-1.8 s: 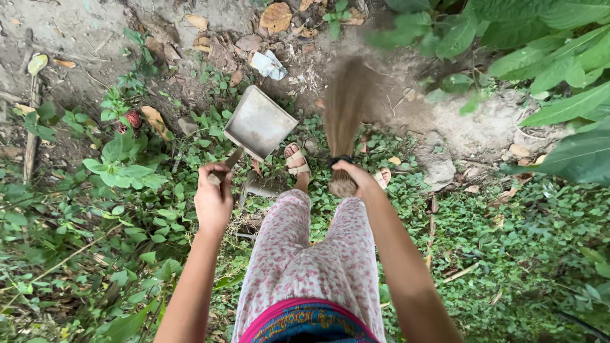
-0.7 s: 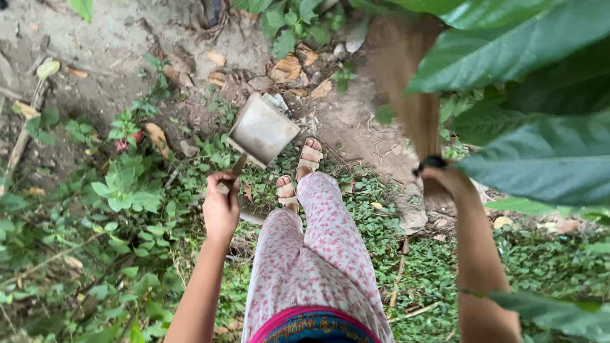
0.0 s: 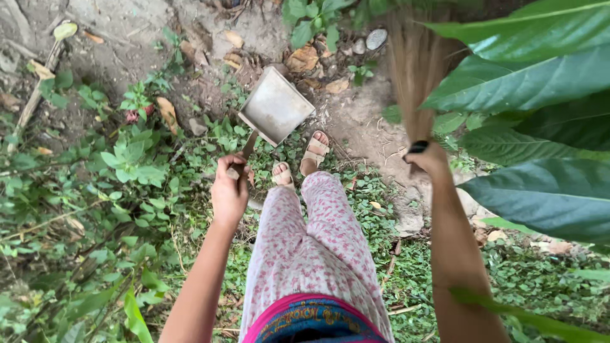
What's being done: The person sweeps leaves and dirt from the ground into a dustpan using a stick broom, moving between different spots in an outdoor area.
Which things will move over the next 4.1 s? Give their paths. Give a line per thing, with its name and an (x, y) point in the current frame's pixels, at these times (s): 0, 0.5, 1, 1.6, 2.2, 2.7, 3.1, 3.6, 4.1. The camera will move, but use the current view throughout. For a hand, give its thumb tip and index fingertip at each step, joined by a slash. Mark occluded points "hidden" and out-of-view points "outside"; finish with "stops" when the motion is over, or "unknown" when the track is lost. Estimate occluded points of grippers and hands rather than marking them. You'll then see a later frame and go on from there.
stick broom: (417, 91) (418, 93) (413, 114) (255, 105) (331, 126) (335, 145) (312, 103) (324, 111) (348, 91)
metal dustpan with wooden handle: (274, 108) (265, 120) (246, 106) (170, 97) (174, 94) (196, 102) (198, 96) (186, 99) (186, 107)
left hand: (245, 170)/(238, 162) (236, 171)/(226, 166) (209, 154)/(198, 147) (138, 143)/(126, 136) (131, 147)/(120, 141) (145, 148)/(135, 142) (149, 147)/(138, 141) (141, 149)/(130, 143) (143, 155)/(132, 149)
right hand: (409, 163)/(415, 159) (417, 155)/(427, 151) (409, 177)/(419, 175) (295, 195)/(301, 173) (352, 199)/(362, 175) (353, 215)/(367, 191) (320, 172)/(336, 156) (326, 173)/(342, 166) (349, 152)/(369, 142)

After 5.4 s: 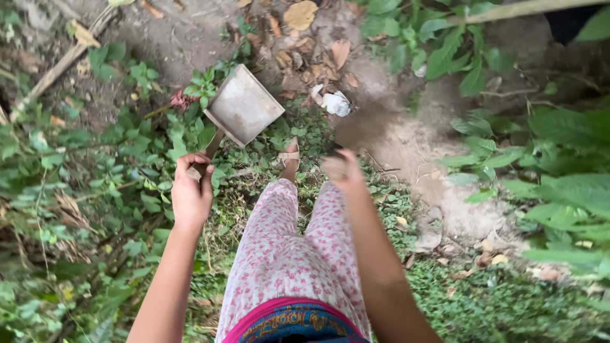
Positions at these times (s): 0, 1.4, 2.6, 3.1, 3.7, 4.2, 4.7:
stick broom: (353, 138) (267, 128) (202, 111) (200, 74) (178, 76) (178, 40) outside
metal dustpan with wooden handle: (242, 107) (170, 143) (162, 172) (176, 185) (169, 135) (155, 135) (128, 115)
pile of dry leaves: (308, 52) (308, 52) (308, 52) outside outside outside hidden
left hand: (209, 165)/(200, 160) (162, 182)/(149, 178) (172, 225)/(159, 227) (189, 227)/(176, 231) (180, 200)/(167, 203) (170, 199)/(156, 203) (143, 181)/(128, 184)
right hand: (338, 151)/(332, 153) (303, 166)/(301, 166) (257, 122)/(257, 124) (261, 111)/(257, 111) (232, 93)/(234, 97) (237, 98)/(241, 92) (245, 50)/(247, 54)

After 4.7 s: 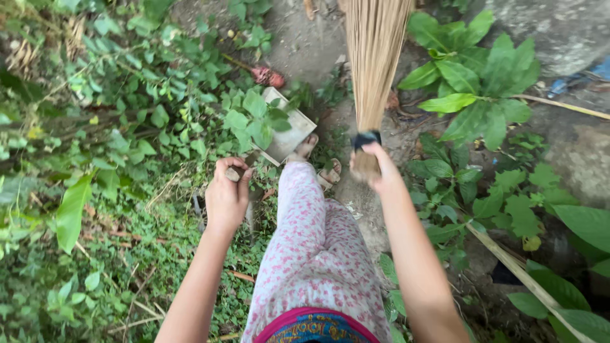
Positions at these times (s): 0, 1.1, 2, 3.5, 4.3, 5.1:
stick broom: (374, 76) (405, 160) (517, 193) (454, 183) (466, 182) (429, 120)
metal dustpan with wooden handle: (283, 129) (397, 65) (451, 122) (470, 145) (450, 123) (377, 69)
left hand: (248, 171)/(238, 164) (344, 79)/(345, 63) (391, 116)/(392, 102) (425, 150)/(426, 139) (397, 132)/(396, 121) (324, 97)/(323, 87)
right hand: (369, 148)/(362, 144) (370, 216)/(362, 213) (448, 203)/(458, 210) (416, 234)/(420, 224) (445, 232)/(450, 220) (402, 150)/(405, 150)

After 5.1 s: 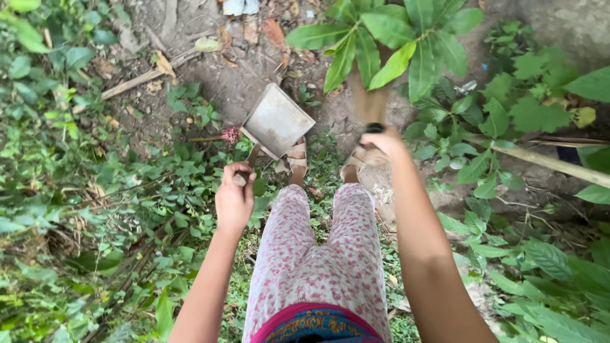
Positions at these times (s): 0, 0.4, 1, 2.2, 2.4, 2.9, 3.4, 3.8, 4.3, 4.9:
stick broom: (372, 100) (391, 146) (270, 68) (275, 93) (234, 14) (299, 80) (320, 101) (300, 72) (260, 5) outside
metal dustpan with wooden handle: (276, 122) (245, 119) (222, 118) (181, 110) (176, 106) (183, 110) (209, 124) (230, 150) (187, 137) (120, 106)
crumpled white paper: (240, 7) (240, 7) (240, 7) (240, 7) (240, 7) (240, 7) (240, 7) (240, 7) (240, 7) outside
pile of dry leaves: (265, 33) (265, 33) (265, 33) (265, 33) (231, 29) (226, 20) (226, 20) (226, 20) (226, 20) outside
left hand: (251, 174)/(243, 169) (224, 171)/(214, 166) (211, 163)/(201, 158) (172, 164)/(161, 161) (170, 167)/(158, 164) (177, 170)/(165, 170) (224, 200)/(211, 203) (237, 208)/(224, 212) (203, 196)/(189, 203) (142, 149)/(127, 148)
right hand: (364, 143)/(370, 138) (395, 206)/(399, 187) (290, 128)/(289, 126) (295, 90)/(286, 99) (268, 34)/(254, 48) (337, 82)/(337, 87) (376, 113)/(373, 125) (356, 101)/(352, 107) (321, 48)/(320, 51) outside

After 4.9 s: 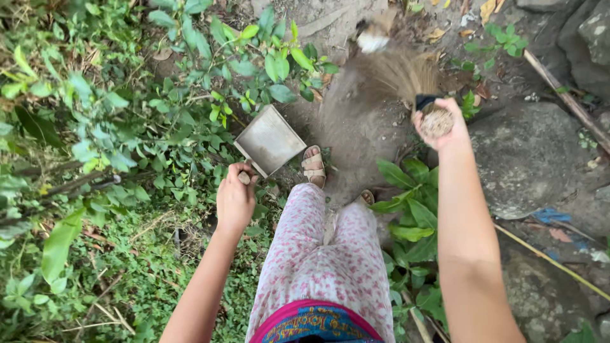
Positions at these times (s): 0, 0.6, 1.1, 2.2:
stick broom: (408, 81) (338, 110) (360, 44) outside
metal dustpan with wooden handle: (269, 142) (275, 121) (297, 50) outside
crumpled white paper: (372, 41) outside outside outside
pile of dry leaves: (376, 27) outside stops
left hand: (254, 180)/(245, 172) (255, 151)/(246, 143) (273, 98)/(262, 92) outside
right hand: (430, 108)/(420, 110) (363, 131)/(359, 136) (380, 98)/(367, 107) outside/(311, 6)

